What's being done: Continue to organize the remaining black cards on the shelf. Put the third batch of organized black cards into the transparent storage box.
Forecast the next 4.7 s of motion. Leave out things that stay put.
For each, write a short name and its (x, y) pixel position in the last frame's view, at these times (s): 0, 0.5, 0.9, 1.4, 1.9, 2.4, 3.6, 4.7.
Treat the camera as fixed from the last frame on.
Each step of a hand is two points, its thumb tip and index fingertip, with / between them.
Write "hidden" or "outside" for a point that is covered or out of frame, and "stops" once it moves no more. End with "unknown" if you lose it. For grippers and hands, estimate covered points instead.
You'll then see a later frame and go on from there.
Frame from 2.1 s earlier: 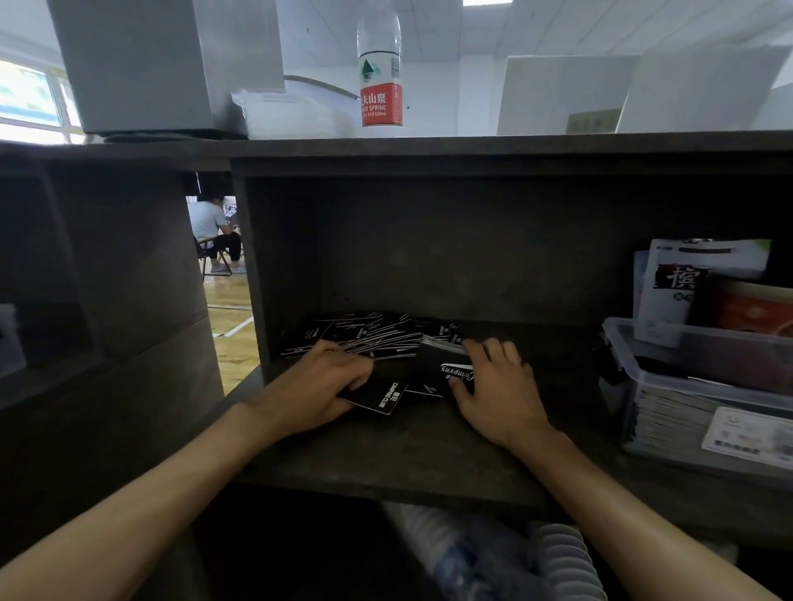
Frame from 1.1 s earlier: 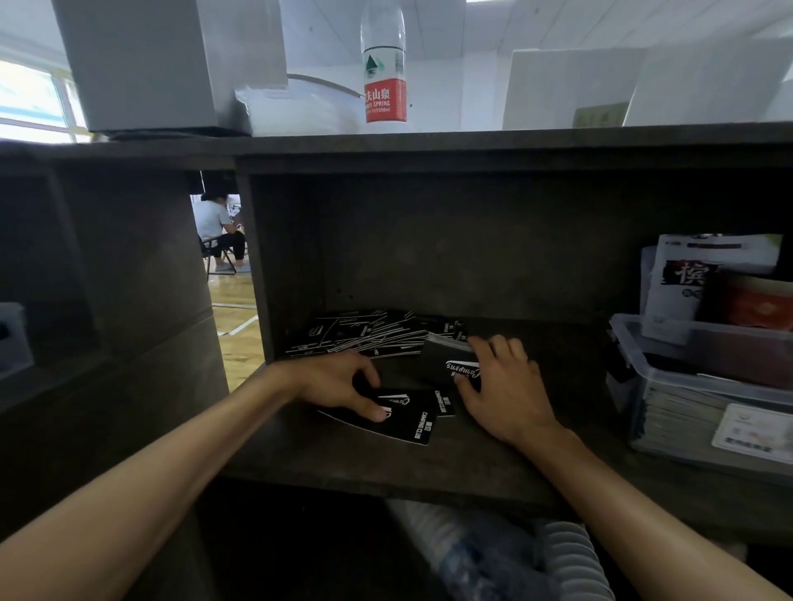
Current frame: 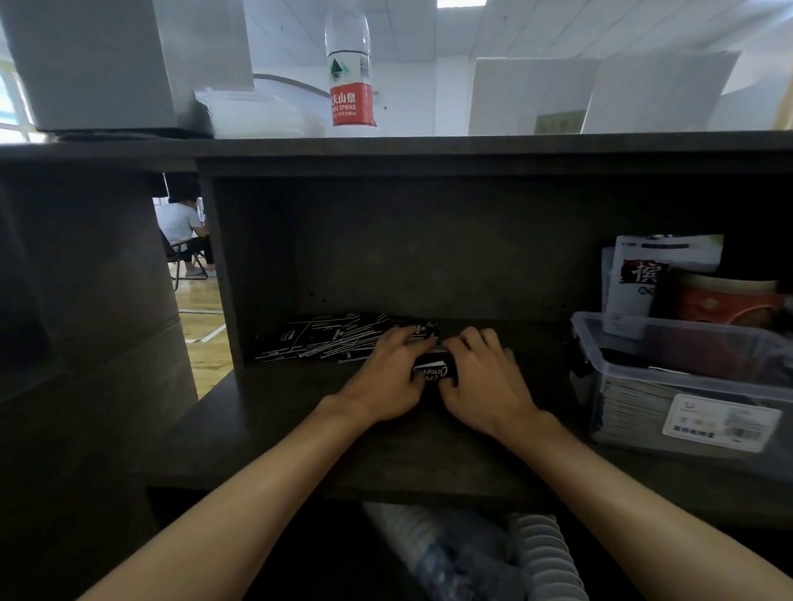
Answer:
stack of black cards: (432, 366) (428, 360) (472, 288) (690, 324) (660, 362) (655, 369) stops
stack of black cards: hidden hidden (444, 375) (444, 375) (444, 375) (444, 375) (417, 364) (416, 360)
left hand: (420, 370)/(432, 325) (409, 383)/(421, 331) (394, 382)/(396, 378) (397, 381)/(396, 374) (397, 381)/(396, 374) (397, 382)/(397, 376) (388, 373)/(397, 337) (345, 378)/(312, 331)
right hand: (440, 376)/(440, 338) (423, 375)/(438, 346) (467, 292)/(488, 274) (656, 307)/(663, 305) (620, 352)/(636, 359) (599, 298)/(600, 309) (425, 366)/(426, 344) (429, 360)/(433, 344)

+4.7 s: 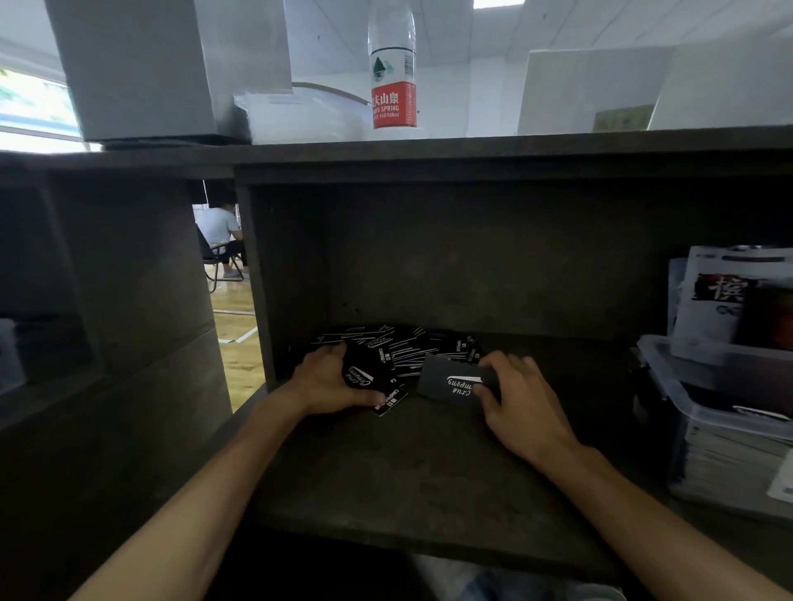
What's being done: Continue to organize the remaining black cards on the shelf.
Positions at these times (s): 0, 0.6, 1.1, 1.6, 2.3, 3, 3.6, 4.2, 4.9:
stack of black cards: (458, 382) (457, 381) (463, 382) (478, 384) (481, 369) (455, 378) (463, 378) (454, 378) (483, 370)
black card with white logo: (365, 377) (366, 376) (372, 374) (420, 382) hidden hidden hidden hidden hidden
left hand: (381, 398)/(346, 344) (385, 400)/(341, 347) (343, 359)/(327, 346) (381, 358)/(377, 358) (367, 356)/(375, 349) (373, 383)/(372, 371) (453, 375)/(455, 336) (400, 355)/(376, 339) (394, 369)/(388, 370)
right hand: (473, 383)/(478, 366) (475, 384)/(479, 369) (478, 384)/(483, 367) (487, 365)/(479, 367) (498, 376)/(500, 356) (476, 383)/(475, 356) (468, 379)/(473, 362) (474, 375)/(472, 360) (506, 370)/(505, 355)

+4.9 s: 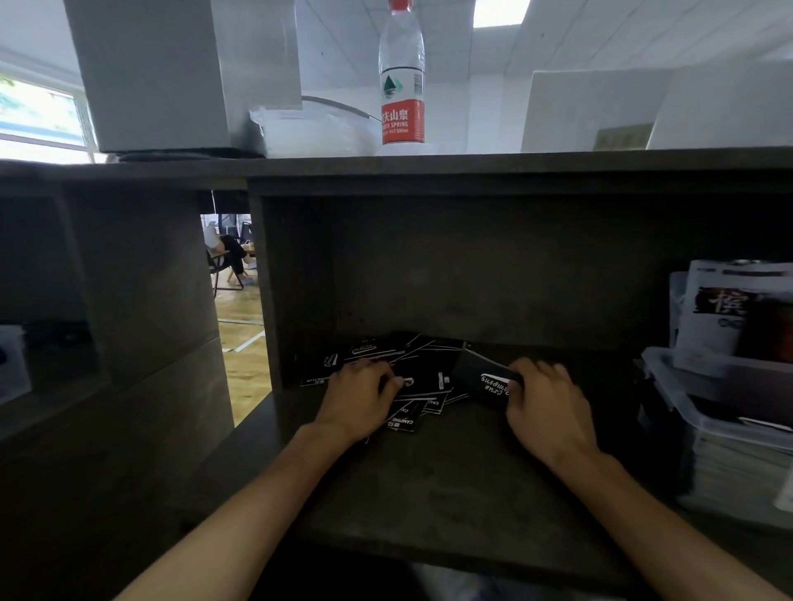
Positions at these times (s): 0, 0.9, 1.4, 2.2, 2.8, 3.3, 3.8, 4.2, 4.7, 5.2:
stack of black cards: (488, 380) (511, 403) (525, 399) (543, 395) (532, 396) (536, 402) (516, 400) stops
black card with white logo: (415, 378) (502, 419) hidden hidden hidden hidden hidden hidden hidden hidden
black card with white logo: hidden hidden (408, 392) (494, 383) hidden hidden hidden hidden hidden hidden
black card with white logo: hidden hidden hidden hidden (426, 383) (461, 357) hidden hidden hidden hidden
black card with white logo: hidden hidden hidden hidden hidden hidden (361, 416) (376, 429) (473, 397) hidden
left hand: (400, 379)/(394, 380) (464, 389)/(481, 386) (403, 394)/(395, 372) (479, 377)/(459, 350) (431, 392)/(404, 370) (437, 351)/(415, 315) (477, 377)/(467, 395) (385, 391)/(363, 381) (449, 364)/(435, 342) (495, 396)/(480, 384)
right hand: (511, 381)/(510, 366) (554, 398)/(538, 390) (562, 405)/(556, 381) (560, 394)/(559, 375) (557, 404)/(553, 376) (552, 411)/(540, 374) (532, 406)/(534, 380) (536, 405)/(538, 384) (542, 396)/(540, 383) (533, 406)/(536, 378)

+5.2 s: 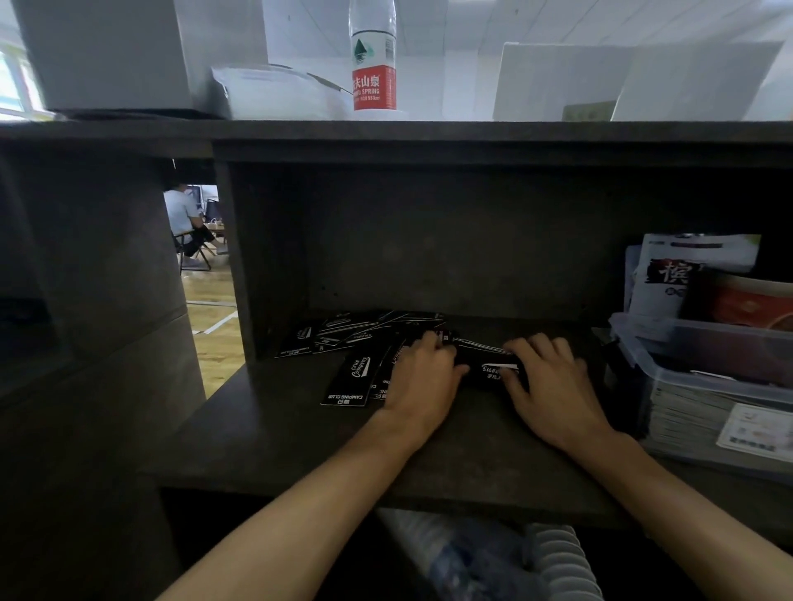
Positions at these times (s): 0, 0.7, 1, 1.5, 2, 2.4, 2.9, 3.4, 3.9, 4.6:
black card with white logo: (357, 373) (386, 344) (460, 348) hidden hidden hidden hidden hidden hidden hidden
black card with white logo: hidden hidden hidden (395, 364) (422, 320) hidden hidden hidden hidden hidden
black card with white logo: hidden hidden hidden hidden hidden hidden (395, 364) (385, 342) (471, 345) hidden
left hand: (464, 360)/(451, 350) (363, 313)/(369, 307) (432, 335)/(423, 312) (382, 348)/(354, 351) (400, 316)/(369, 279) (468, 360)/(461, 344) (393, 342)/(380, 345) (361, 329)/(369, 308) (452, 347)/(432, 331) (374, 327)/(370, 323)

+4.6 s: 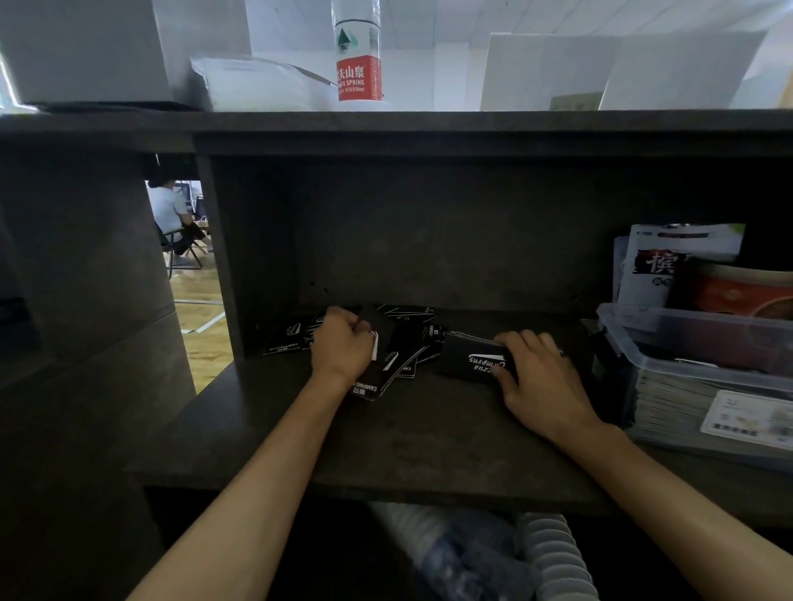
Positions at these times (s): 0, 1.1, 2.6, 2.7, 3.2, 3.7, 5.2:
black card with white logo: hidden (391, 346) (411, 329) (436, 343) hidden hidden hidden
left hand: (363, 322)/(359, 318) (396, 352)/(372, 337) (393, 317)/(372, 285) (417, 330)/(403, 290) (448, 346)/(439, 345) (381, 342)/(370, 341) (408, 359)/(379, 347)

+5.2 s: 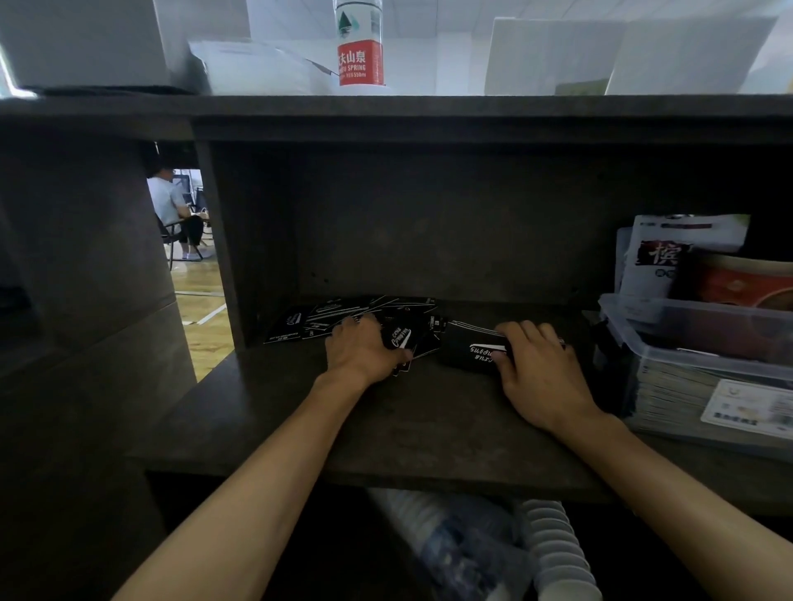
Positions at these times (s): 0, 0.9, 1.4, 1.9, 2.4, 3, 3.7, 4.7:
black card with white logo: (401, 338) (450, 330) hidden hidden hidden hidden hidden hidden
black card with white logo: hidden hidden (400, 337) (411, 308) (463, 334) hidden hidden hidden
black card with white logo: hidden hidden hidden hidden hidden (404, 344) (386, 319) hidden
left hand: (409, 349)/(380, 337) (428, 324)/(415, 304) (410, 344)/(378, 343) (409, 311)/(369, 268) (446, 338)/(421, 323) (402, 337)/(393, 317) (363, 308)/(372, 301) (423, 349)/(375, 345)
right hand: (493, 351)/(496, 327) (497, 334)/(493, 331) (503, 354)/(500, 324) (502, 353)/(500, 323) (486, 346)/(495, 326) (497, 351)/(498, 325) stops

